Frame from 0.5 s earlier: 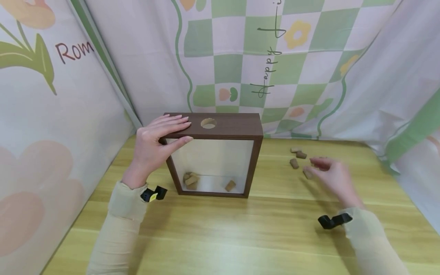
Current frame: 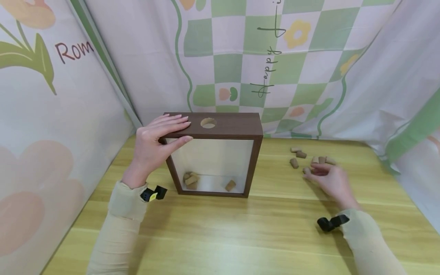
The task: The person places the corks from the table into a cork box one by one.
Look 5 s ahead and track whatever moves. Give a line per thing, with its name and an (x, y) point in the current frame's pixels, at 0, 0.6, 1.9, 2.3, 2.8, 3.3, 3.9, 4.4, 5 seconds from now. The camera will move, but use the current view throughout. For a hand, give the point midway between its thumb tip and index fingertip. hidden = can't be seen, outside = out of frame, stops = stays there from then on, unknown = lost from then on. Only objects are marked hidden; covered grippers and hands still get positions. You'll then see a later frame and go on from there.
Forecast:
tan cork: (307, 172) (308, 172) (303, 160) (296, 147) (286, 125) (274, 114) (238, 104) (214, 105) (210, 124)
right hand: (316, 169) (318, 170) (314, 160) (306, 148) (298, 128) (286, 118) (251, 109) (225, 106) (221, 116)

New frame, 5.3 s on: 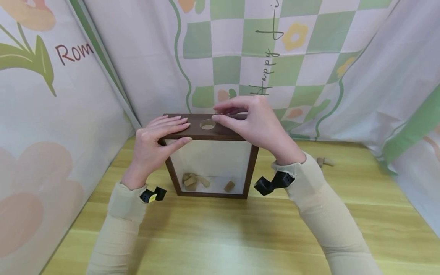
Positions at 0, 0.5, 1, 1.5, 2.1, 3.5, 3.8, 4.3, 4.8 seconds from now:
brown cork: (292, 164) (292, 164) (292, 164) (292, 164) (293, 164) (293, 161) (295, 155) (291, 137) (280, 124)
right hand: (223, 115) (250, 113) (291, 115) (303, 132) (302, 156) (302, 160) (302, 153) (300, 136) (290, 124)

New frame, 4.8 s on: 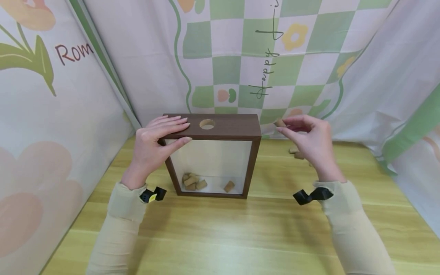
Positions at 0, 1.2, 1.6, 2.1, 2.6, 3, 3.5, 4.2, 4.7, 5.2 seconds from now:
brown cork: (280, 124) (246, 105) (223, 106) (208, 117) (206, 181) stops
right hand: (290, 124) (257, 106) (234, 105) (218, 113) (220, 110) (240, 109) (289, 105) (335, 115) (342, 138) (337, 158)

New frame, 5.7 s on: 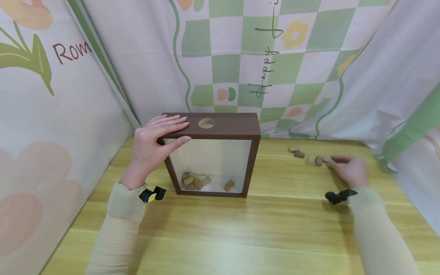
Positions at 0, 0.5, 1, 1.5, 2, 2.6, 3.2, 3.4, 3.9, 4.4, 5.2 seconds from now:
pale beige cork: (327, 160) (328, 158) (331, 143) (324, 127) (302, 117) (277, 113) (248, 115) (239, 112) (218, 107) (208, 117) (221, 184)
right hand: (338, 158) (339, 155) (340, 142) (333, 127) (313, 119) (291, 117) (261, 118) (252, 115) (232, 108) (219, 113) (234, 110)

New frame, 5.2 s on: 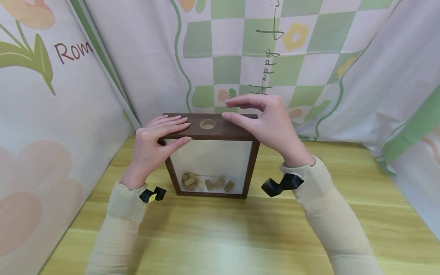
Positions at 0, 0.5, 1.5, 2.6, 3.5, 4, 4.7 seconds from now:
darker brown cork: (319, 162) (319, 162) (319, 162) (318, 161) (318, 160) (319, 151) (306, 128)
right hand: (235, 111) (274, 112) (329, 142) (328, 160) (327, 159) (327, 151) (317, 128)

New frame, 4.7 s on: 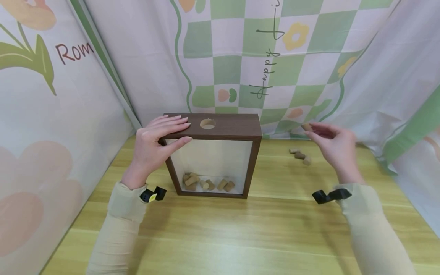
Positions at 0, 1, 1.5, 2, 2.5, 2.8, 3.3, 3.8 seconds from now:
darker brown cork: (307, 128) (276, 109) (253, 104) (225, 106) (209, 116) (216, 176) stops
right hand: (318, 128) (289, 110) (266, 106) (237, 107) (220, 113) (220, 114) (234, 107) (278, 106)

